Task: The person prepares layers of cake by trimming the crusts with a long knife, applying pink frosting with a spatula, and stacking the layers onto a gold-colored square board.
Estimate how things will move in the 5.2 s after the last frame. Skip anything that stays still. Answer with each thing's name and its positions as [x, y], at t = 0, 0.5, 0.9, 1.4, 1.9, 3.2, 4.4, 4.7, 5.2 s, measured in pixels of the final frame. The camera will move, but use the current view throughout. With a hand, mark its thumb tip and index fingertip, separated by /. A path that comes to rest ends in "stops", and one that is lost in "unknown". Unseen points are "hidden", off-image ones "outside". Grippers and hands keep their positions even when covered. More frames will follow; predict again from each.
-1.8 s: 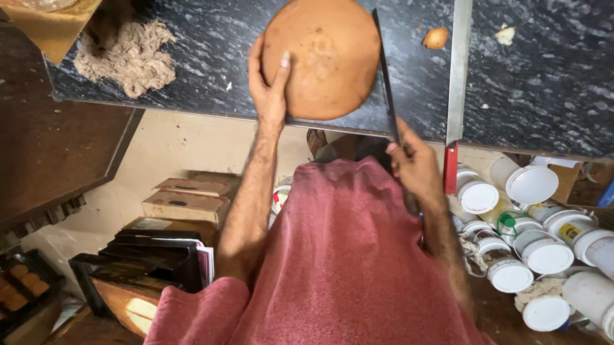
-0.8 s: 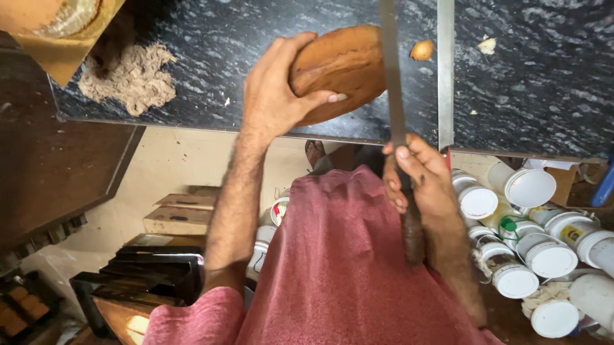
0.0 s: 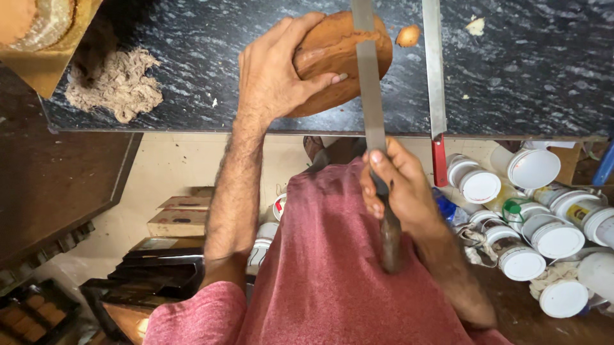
round sponge cake layer: [338, 61] [348, 58] [343, 58] [332, 60] [324, 54] [287, 57] [285, 37] [282, 53] [282, 42]
long knife with dark wooden handle: [373, 120] [374, 108] [368, 128] [359, 122] [377, 108] [411, 93] [373, 78] [409, 65] [399, 73]
left hand: [338, 81]/[320, 17] [352, 71]/outside [340, 76]/[303, 1] [337, 77]/[310, 13] [333, 50]/outside [250, 58]/[223, 45] [272, 35]/outside [272, 52]/outside outside
right hand: [375, 149]/[367, 157] [377, 139]/[370, 149] [375, 161]/[368, 170] [363, 152]/[355, 159] [378, 156]/[373, 161] [404, 124]/[403, 113] [363, 116]/[375, 83] [391, 106]/[406, 75] [392, 114]/[398, 90]

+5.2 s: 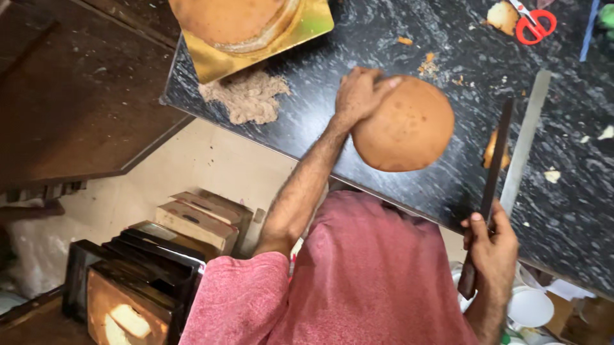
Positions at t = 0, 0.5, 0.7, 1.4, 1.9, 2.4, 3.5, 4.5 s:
round sponge cake layer: [403, 124] [414, 135] [414, 138] [415, 143] [415, 143] [413, 142] [417, 151] [434, 150]
long knife with dark wooden handle: [492, 187] [486, 198] [483, 194] [463, 190] [460, 198] [459, 197] [446, 173] [451, 168]
left hand: [403, 89]/[394, 75] [445, 105]/[425, 80] [447, 126]/[440, 97] [435, 116]/[419, 85] [440, 122]/[424, 87] [435, 128]/[411, 89] [414, 148]/[412, 108] [439, 145]/[444, 101]
right hand: [475, 215]/[484, 198] [472, 221]/[486, 201] [473, 217]/[484, 198] [452, 217]/[462, 193] [452, 221]/[465, 198] [449, 222]/[464, 198] [445, 188]/[434, 198] [445, 185]/[435, 196]

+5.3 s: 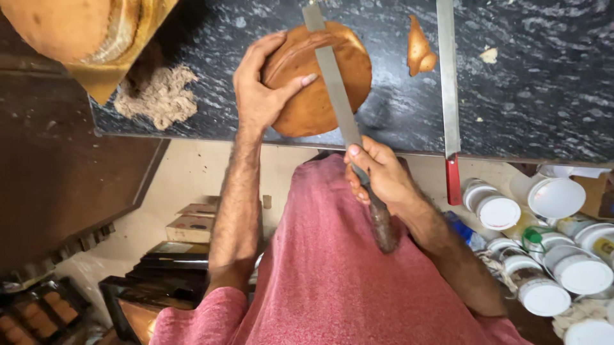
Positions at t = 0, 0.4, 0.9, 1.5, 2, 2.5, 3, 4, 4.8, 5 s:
round sponge cake layer: [318, 79] [326, 75] [342, 69] [345, 70] [360, 65] [369, 63] [365, 57] [328, 57] [343, 53] [341, 50]
long knife with dark wooden handle: [344, 120] [356, 118] [370, 125] [369, 101] [397, 102] [396, 119] [400, 123] [365, 83] [363, 86] [357, 105]
left hand: [314, 78]/[285, 36] [334, 74]/[295, 3] [356, 64]/[322, 1] [344, 89]/[320, 29] [364, 72]/outside [374, 71]/outside [374, 66]/[348, 0] [332, 68]/[322, 6] [352, 53]/outside [354, 48]/outside
right hand: [354, 146]/[350, 160] [360, 140]/[355, 154] [374, 159]/[368, 171] [373, 129]/[368, 143] [399, 128]/[392, 142] [394, 147]/[386, 160] [401, 168]/[393, 177] [371, 110]/[363, 127] [366, 114]/[360, 131] [362, 134]/[357, 148]

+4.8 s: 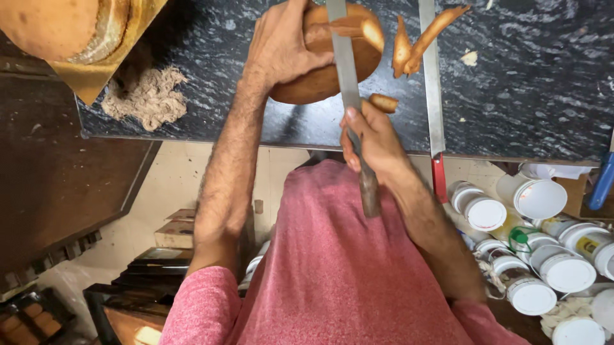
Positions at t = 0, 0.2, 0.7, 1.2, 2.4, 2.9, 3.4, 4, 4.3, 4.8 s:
round sponge cake layer: [328, 54] [326, 50] [330, 51] [332, 50] [325, 52] [338, 53] [321, 52] [334, 42] [322, 49] [332, 47]
long knife with dark wooden handle: [348, 84] [343, 103] [351, 75] [357, 89] [347, 94] [359, 110] [347, 90] [352, 99] [346, 87] [344, 80]
left hand: [337, 53]/outside [339, 49]/outside [330, 60]/[313, 3] [338, 52]/outside [333, 62]/outside [346, 66]/[309, 4] [326, 60]/outside [337, 48]/outside [320, 63]/[290, 9] [338, 47]/outside
right hand: [352, 112]/[346, 128] [349, 131]/[344, 145] [354, 96]/[348, 113] [357, 111]/[351, 127] [348, 123]/[343, 138] [360, 144]/[354, 158] [349, 114]/[343, 129] [355, 133]/[350, 146] [348, 115]/[344, 130] [345, 108]/[341, 123]

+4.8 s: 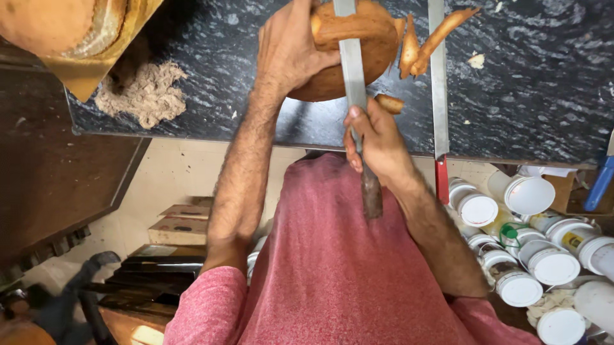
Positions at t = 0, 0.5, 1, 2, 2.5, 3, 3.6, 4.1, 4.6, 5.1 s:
round sponge cake layer: [342, 50] [346, 49] [357, 44] [317, 46] [333, 44] [339, 44] [331, 43] [339, 52] [333, 49] [348, 50]
long knife with dark wooden handle: [354, 84] [357, 93] [367, 92] [358, 84] [366, 95] [372, 77] [357, 80] [356, 84] [354, 79] [361, 93]
left hand: [349, 50]/outside [340, 65]/[315, 10] [362, 49]/outside [327, 55]/outside [345, 52]/outside [354, 50]/outside [337, 51]/outside [345, 53]/outside [328, 61]/[301, 8] [352, 55]/outside
right hand: [355, 113]/[349, 127] [359, 123]/[354, 138] [366, 126]/[360, 139] [362, 109]/[352, 124] [365, 118]/[356, 133] [368, 107]/[361, 124] [358, 109]/[352, 123] [357, 114]/[351, 129] [354, 106]/[350, 121] [360, 121]/[354, 134]

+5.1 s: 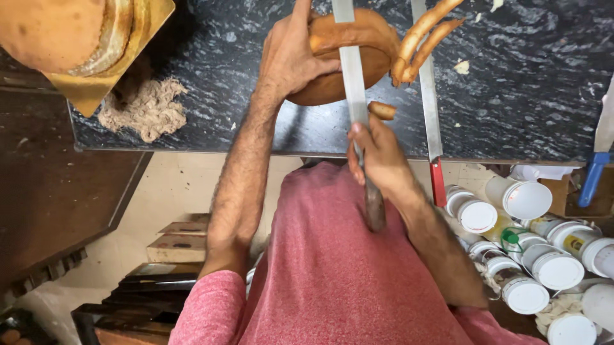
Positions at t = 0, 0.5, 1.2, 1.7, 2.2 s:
round sponge cake layer: [342, 57] [346, 52] [273, 73] [274, 73] [283, 91]
long knife with dark wooden handle: [356, 96] [348, 123] [417, 105] [375, 141] [406, 90]
left hand: [345, 61]/[323, 1] [348, 67]/outside [269, 77]/[227, 50] [300, 44]/[283, 26] [297, 65]/[252, 52]
right hand: [356, 123]/[351, 136] [356, 154]/[352, 167] [408, 136]/[404, 144] [387, 167]/[389, 164] [404, 149]/[407, 142]

